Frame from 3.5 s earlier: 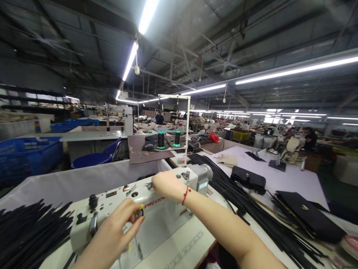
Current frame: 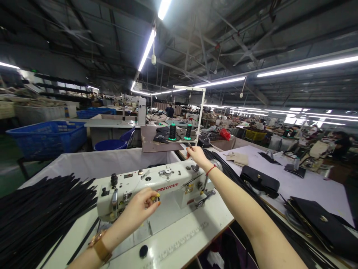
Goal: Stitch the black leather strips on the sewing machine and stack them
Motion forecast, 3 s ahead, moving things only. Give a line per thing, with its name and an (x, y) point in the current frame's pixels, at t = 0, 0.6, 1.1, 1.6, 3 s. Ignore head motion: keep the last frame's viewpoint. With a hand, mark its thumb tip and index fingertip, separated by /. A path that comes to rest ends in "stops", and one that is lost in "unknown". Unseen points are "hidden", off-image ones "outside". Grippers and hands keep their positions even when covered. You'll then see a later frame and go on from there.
small metal bobbin: (156, 199) (160, 196) (141, 237) hidden outside
metal thread snips: hidden hidden (162, 233) (163, 239) outside
left hand: (159, 201)/(160, 200) (162, 200)/(163, 196) (143, 239)/(146, 237) (146, 248)/(147, 250) outside
right hand: (184, 151)/(187, 156) (173, 173)/(175, 173) (150, 240)/(153, 250) (158, 236)/(158, 249) outside

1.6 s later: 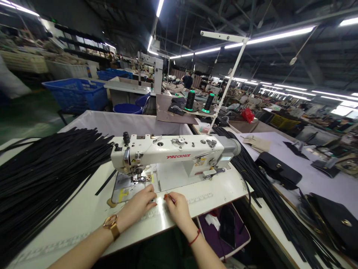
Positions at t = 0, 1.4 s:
metal thread snips: (171, 199) (130, 251)
left hand: (156, 202)/(156, 203) outside
right hand: (167, 195)/(165, 205) (110, 251)/(111, 262)

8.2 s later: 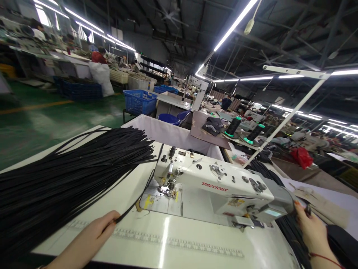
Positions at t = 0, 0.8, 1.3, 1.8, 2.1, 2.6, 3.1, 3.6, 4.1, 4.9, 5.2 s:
metal thread snips: (308, 209) hidden hidden hidden hidden (133, 222) (118, 232) (117, 231) (118, 231) (120, 227) (143, 213)
black leather strip: (140, 197) hidden hidden (120, 192) (122, 191) (126, 201) (125, 205) (128, 205) (129, 204) (128, 202) (133, 203)
right hand: (293, 201)/(295, 213) (162, 201)/(158, 201) (154, 197)/(154, 200) (163, 196)/(159, 194) (151, 197)/(150, 200) (133, 228)/(129, 219) (117, 240)/(118, 228) (116, 239)/(118, 227) (117, 239)/(118, 230) (113, 231)/(118, 226) (140, 213)/(141, 211)

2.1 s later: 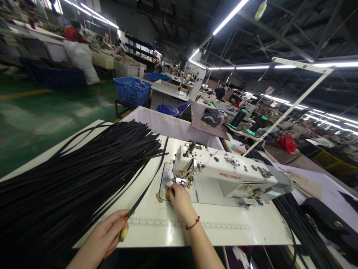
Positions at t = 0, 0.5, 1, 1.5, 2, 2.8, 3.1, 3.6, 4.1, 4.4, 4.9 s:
metal thread snips: hidden (165, 213) (154, 223) (153, 222) (153, 222) (156, 218) (175, 205) (164, 220) (165, 220) (164, 220) (170, 240)
black leather strip: (148, 187) (154, 196) (156, 199) (157, 199) (157, 198) (157, 197) (159, 197) (165, 199) (170, 199) (171, 199) (152, 213)
left hand: (132, 220)/(133, 213) (138, 224)/(142, 215) (145, 231)/(148, 220) (145, 232)/(147, 224) (144, 230)/(146, 225) (148, 226)/(150, 218) (149, 227)/(151, 220) (160, 228)/(159, 220) (166, 222)/(164, 226) (165, 224)/(166, 224) (150, 235)/(151, 240)
right hand: (172, 190)/(170, 192) (166, 218)/(160, 211) (154, 229)/(153, 219) (154, 229)/(152, 219) (154, 228)/(153, 221) (152, 223)/(153, 218) (173, 206)/(171, 204) (165, 226)/(164, 220) (166, 225)/(165, 220) (165, 225)/(164, 222) (163, 235)/(160, 236)

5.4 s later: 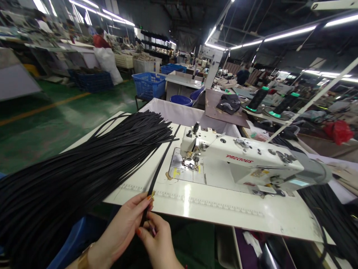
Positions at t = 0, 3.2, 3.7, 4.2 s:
black leather strip: (152, 187) (179, 184) stops
left hand: (152, 199)/(153, 197) (179, 182)/(182, 170) (179, 180)/(183, 171) (177, 175)/(182, 170)
right hand: (136, 231)/(138, 218) (324, 174)/(318, 184) (240, 199)/(238, 194) (177, 220)/(173, 209)

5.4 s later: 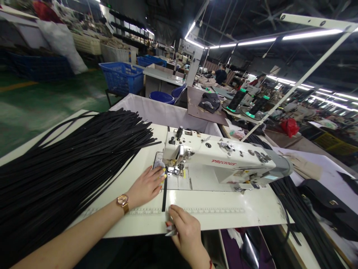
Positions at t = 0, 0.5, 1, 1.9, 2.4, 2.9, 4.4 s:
metal thread snips: (171, 231) (178, 220) (178, 220) (178, 219) (178, 219) (179, 220) (130, 203)
black leather strip: (165, 187) (165, 179) (165, 170) hidden hidden hidden (128, 196)
left hand: (161, 185)/(167, 177) (161, 184)/(167, 177) (161, 183)/(167, 176) (162, 182)/(167, 173) (162, 162)/(166, 163) unknown
right hand: (172, 223)/(168, 210) (181, 213)/(176, 206) (181, 213)/(176, 206) (180, 212)/(175, 206) (181, 211)/(175, 205) (182, 214)/(176, 207) (132, 208)/(132, 205)

